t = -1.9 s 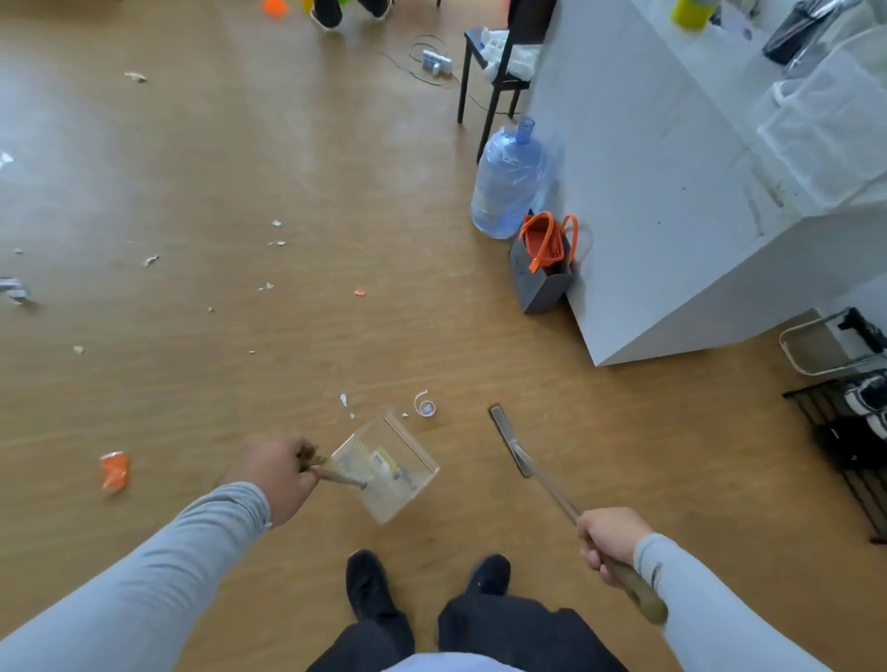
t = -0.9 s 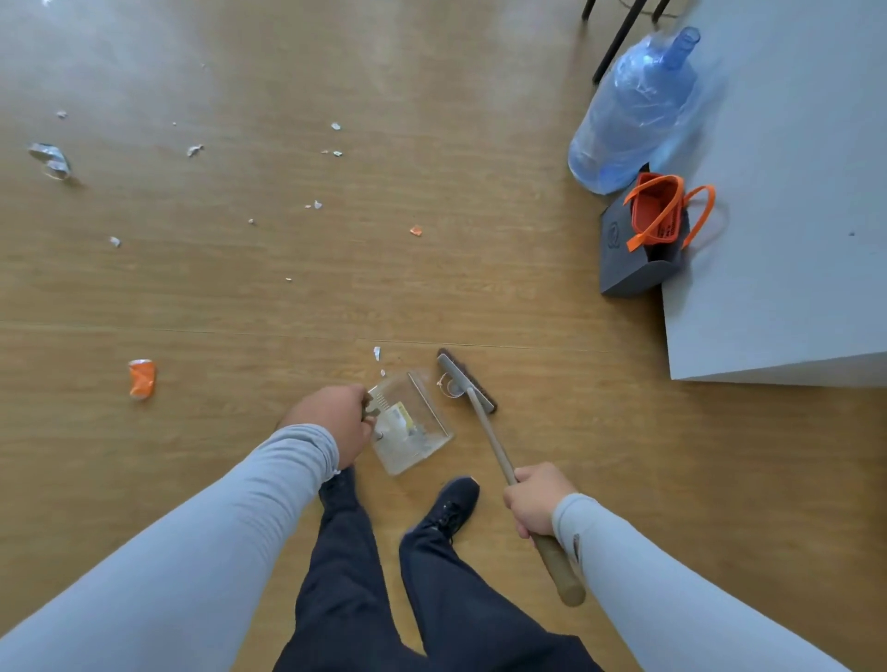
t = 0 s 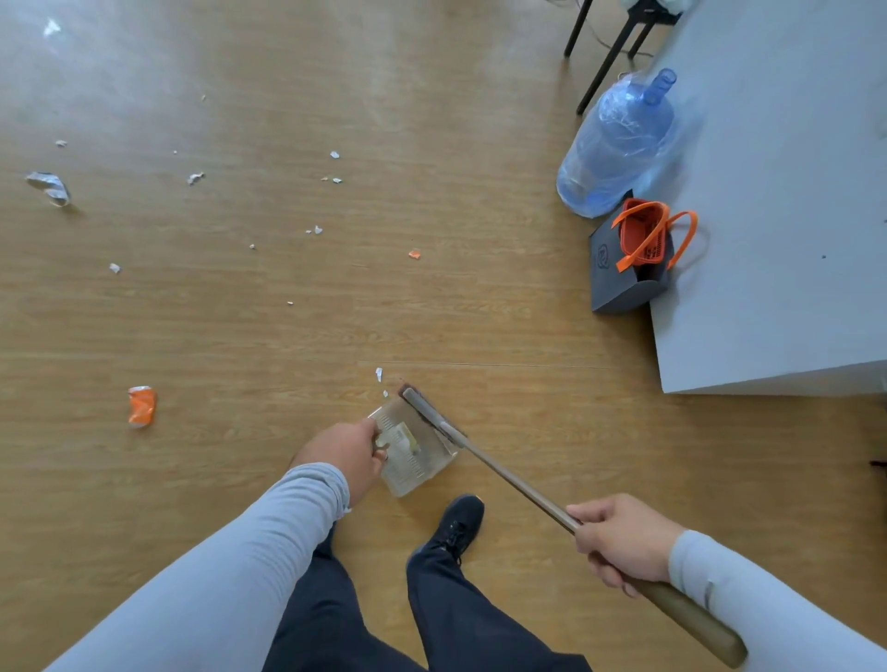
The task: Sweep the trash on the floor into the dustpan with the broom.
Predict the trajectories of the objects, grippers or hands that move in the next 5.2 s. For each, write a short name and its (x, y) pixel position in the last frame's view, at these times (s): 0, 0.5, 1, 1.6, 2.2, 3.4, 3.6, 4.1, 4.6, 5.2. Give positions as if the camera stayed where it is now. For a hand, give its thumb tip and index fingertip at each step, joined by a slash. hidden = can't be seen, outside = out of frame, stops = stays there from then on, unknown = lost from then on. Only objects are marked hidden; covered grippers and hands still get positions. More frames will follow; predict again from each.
clear long-handled dustpan: (412, 449) (304, 462) (246, 421) (241, 417) (194, 408) (365, 173) (358, 170) (356, 172) (326, 163) (129, 183)
broom with metal handle: (496, 467) (438, 454) (362, 437) (341, 443) (386, 390) (451, 181) (440, 193) (433, 198) (450, 172) (288, 188)
small orange scrap: (414, 254) (414, 254) (414, 254) (414, 254) (414, 254) (414, 254) (407, 241) (367, 172) (343, 163) (148, 185)
left hand: (381, 443)/(374, 439) (232, 460)/(238, 442) (200, 407)/(201, 400) (199, 403)/(200, 395) (126, 380)/(133, 370) (332, 158)/(326, 160) (328, 158)/(320, 162) (326, 162)/(319, 166) (268, 163)/(267, 164) (29, 171)/(39, 170)
right hand: (582, 544)/(566, 507) (468, 527)/(472, 494) (376, 505)/(370, 502) (357, 504)/(366, 481) (407, 474)/(423, 440) (469, 212)/(464, 222) (495, 217)/(485, 222) (463, 222)/(455, 231) (484, 206)/(485, 208) (313, 217)/(316, 216)

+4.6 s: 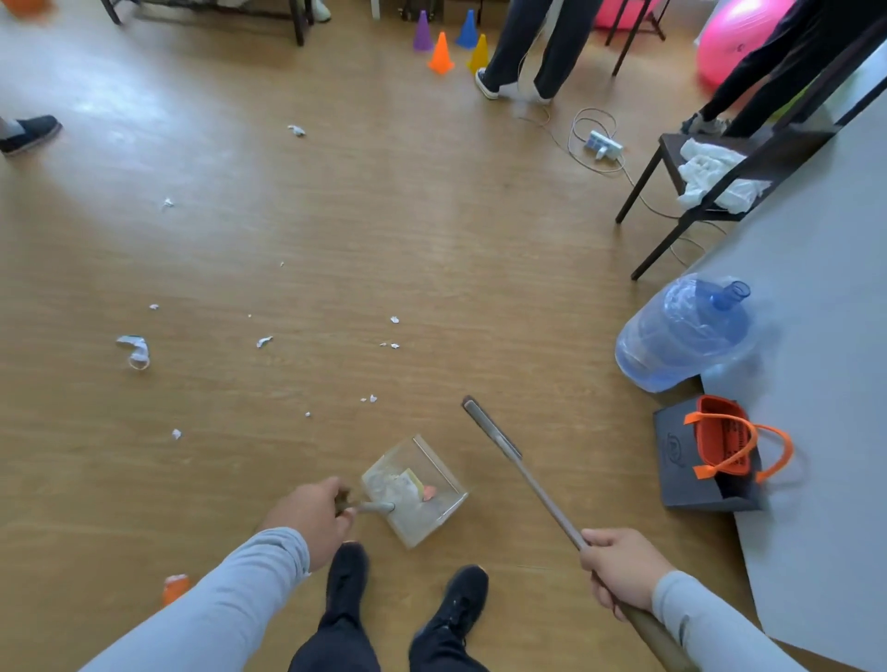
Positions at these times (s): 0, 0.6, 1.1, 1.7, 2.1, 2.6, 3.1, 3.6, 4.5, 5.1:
clear long-handled dustpan: (410, 492) (208, 526) (142, 522) (163, 463) (145, 460) (144, 463) (137, 466) (132, 472) (128, 474) (232, 385)
broom with metal handle: (541, 493) (366, 509) (230, 541) (224, 429) (219, 446) (222, 469) (220, 474) (235, 458) (246, 480) (340, 393)
small orange scrap: (428, 492) (321, 518) (291, 520) (290, 477) (289, 477) hidden hidden hidden hidden hidden
left hand: (352, 506)/(348, 492) (113, 535)/(123, 515) (95, 519)/(102, 508) (101, 446)/(99, 441) (95, 446)/(96, 442) (96, 454)/(93, 453) (85, 463)/(87, 458) (86, 472)/(86, 468) (76, 476)/(77, 473) (196, 374)/(199, 371)
right hand: (588, 572)/(581, 541) (393, 569)/(393, 546) (258, 615)/(273, 589) (227, 474)/(235, 473) (256, 477)/(259, 470) (269, 503)/(282, 487) (259, 510)/(266, 514) (271, 513)/(264, 510) (300, 530)/(316, 507) (347, 435)/(347, 441)

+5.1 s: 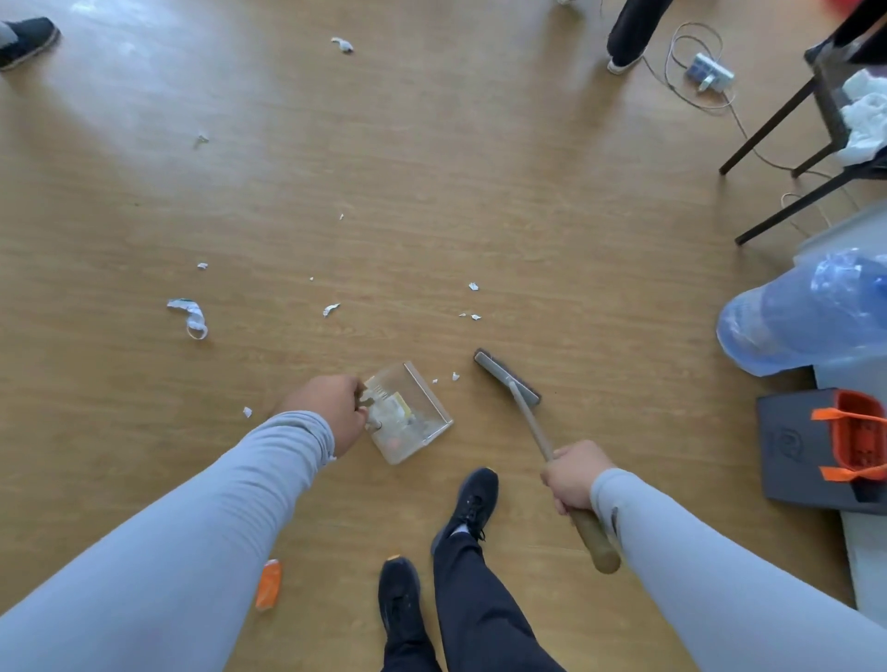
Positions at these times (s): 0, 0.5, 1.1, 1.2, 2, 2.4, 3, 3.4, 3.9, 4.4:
clear long-handled dustpan: (403, 414) (417, 380) (463, 320) (464, 299) (416, 234) (423, 227) (421, 222) (422, 225) (424, 179) (405, 133)
broom with metal handle: (532, 424) (544, 377) (591, 321) (598, 299) (514, 249) (552, 270) (524, 263) (493, 258) (591, 209) (558, 156)
left hand: (363, 402)/(359, 394) (364, 375)/(359, 369) (388, 301)/(380, 293) (393, 282)/(387, 275) (377, 215)/(376, 214) (393, 200)/(390, 202) (398, 196)/(395, 197) (399, 200)/(395, 201) (370, 143)/(372, 146) (334, 117)/(330, 114)
right hand: (558, 484)/(549, 486) (602, 441)/(585, 438) (647, 388)/(627, 384) (639, 368)/(624, 356) (541, 293)/(534, 292) (583, 318)/(583, 316) (567, 314)/(566, 310) (544, 301)/(535, 296) (615, 266)/(599, 272) (610, 198)/(614, 200)

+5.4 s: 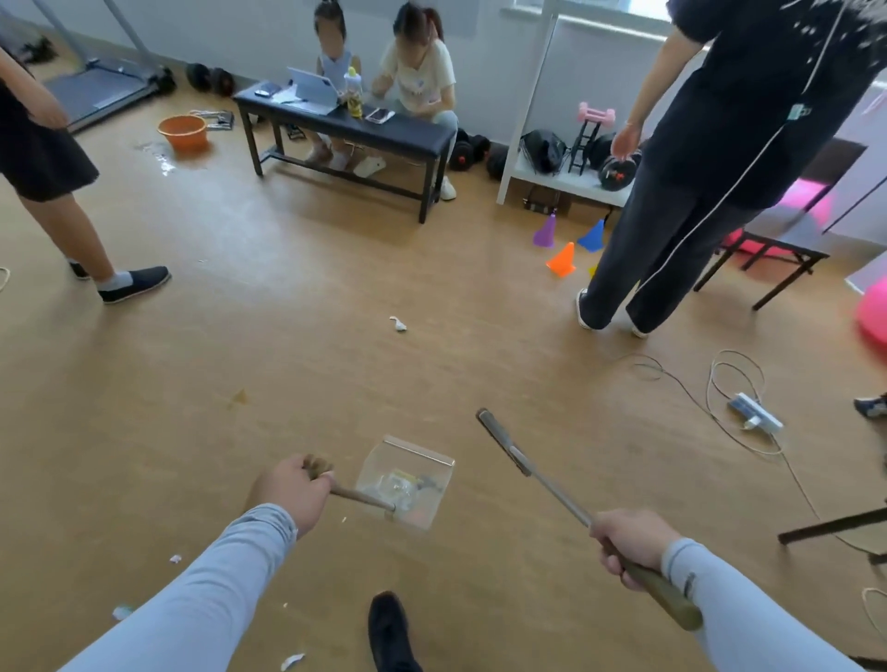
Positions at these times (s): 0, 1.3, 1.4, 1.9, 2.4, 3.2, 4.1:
clear long-handled dustpan: (403, 484) (426, 263) (417, 258) (416, 236) (420, 233) (414, 235) (411, 214)
broom with metal handle: (549, 486) (501, 241) (493, 230) (465, 203) (447, 192) (439, 209) (433, 178)
crumpled white paper wad: (398, 324) (398, 324) (398, 324) (398, 324) (398, 324) (427, 241) (429, 220)
left hand: (331, 474)/(324, 474) (391, 268)/(389, 270) (387, 263)/(386, 266) (393, 243)/(393, 246) (411, 239)/(405, 245) (407, 239)/(399, 248) (395, 222)/(388, 231)
right hand: (600, 545)/(606, 550) (535, 248)/(540, 253) (525, 236)/(532, 237) (493, 203)/(498, 210) (471, 191)/(470, 198) (472, 200)/(467, 208) (465, 173)/(464, 180)

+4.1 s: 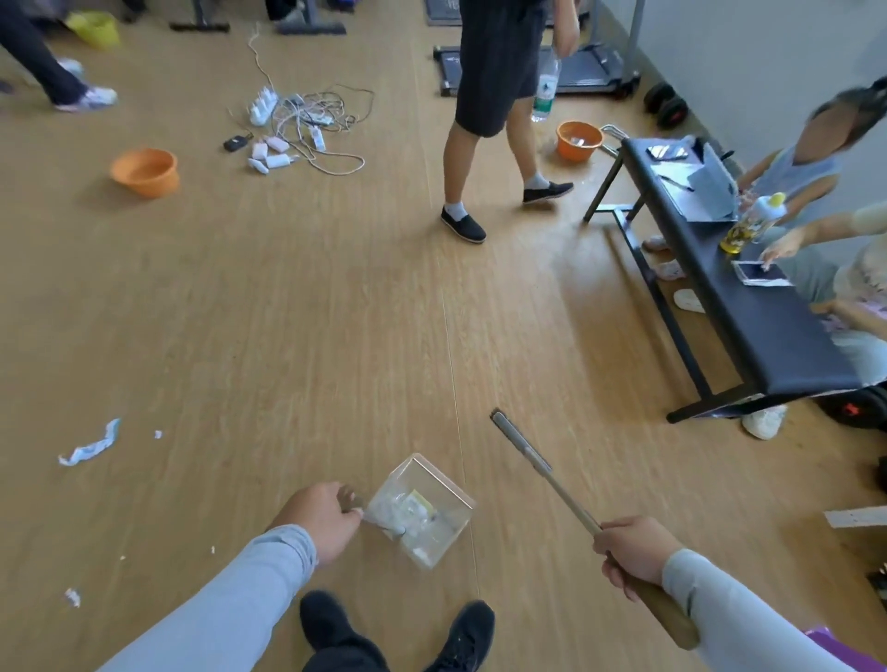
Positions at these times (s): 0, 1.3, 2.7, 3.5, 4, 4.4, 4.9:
clear long-handled dustpan: (417, 511) (443, 330) (480, 226) (455, 223) (471, 224) (496, 224) (513, 229)
broom with metal handle: (560, 490) (622, 359) (569, 236) (535, 215) (545, 267) (629, 295) (622, 289)
crumpled white paper wad: (420, 556) (414, 450) (450, 362) (435, 364) (445, 363) (459, 360) (464, 365)
left hand: (357, 506)/(352, 496) (375, 349)/(369, 344) (434, 247)/(430, 236) (418, 251)/(414, 240) (435, 243)/(428, 244) (454, 239)/(450, 236) (467, 231)/(456, 233)
right hand: (611, 559)/(600, 560) (620, 365)/(619, 364) (559, 255)/(557, 261) (550, 237)/(547, 242) (606, 297)/(594, 296) (641, 317)/(638, 326) (648, 321)/(648, 322)

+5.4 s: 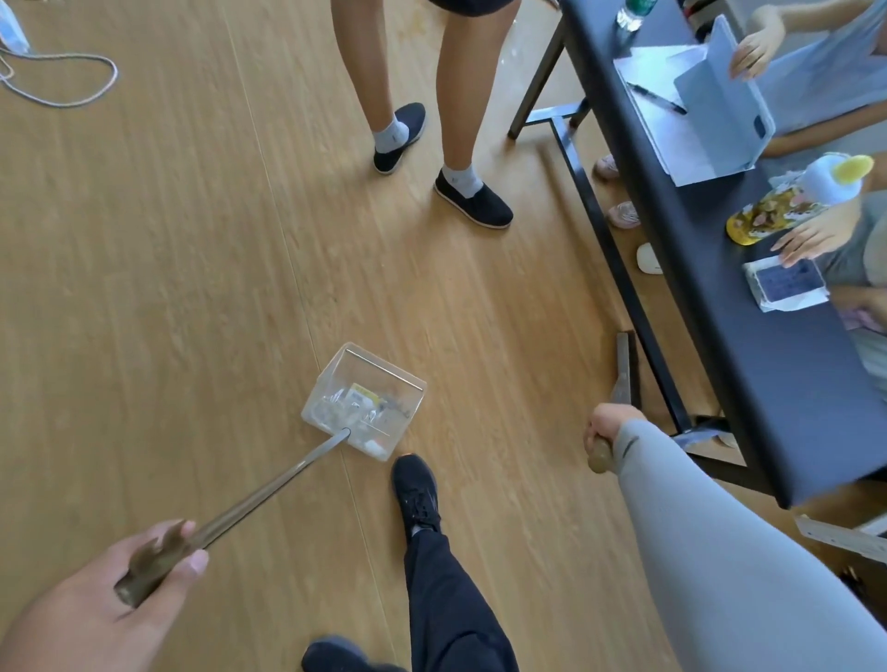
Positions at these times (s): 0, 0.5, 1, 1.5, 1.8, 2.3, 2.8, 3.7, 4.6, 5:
clear long-handled dustpan: (363, 405) (307, 405) outside outside outside outside outside outside outside outside
broom with metal handle: (621, 391) (480, 408) (398, 504) (301, 532) (323, 638) (338, 590) outside outside outside outside
crumpled white paper wad: (374, 448) (323, 453) outside outside outside outside outside outside outside outside
left hand: (188, 562)/(172, 548) (82, 615)/(75, 572) outside outside outside outside outside outside outside outside
right hand: (594, 418)/(600, 418) (502, 518)/(506, 472) (485, 634)/(473, 577) (397, 651)/(369, 566) outside outside/(377, 668) outside outside outside outside

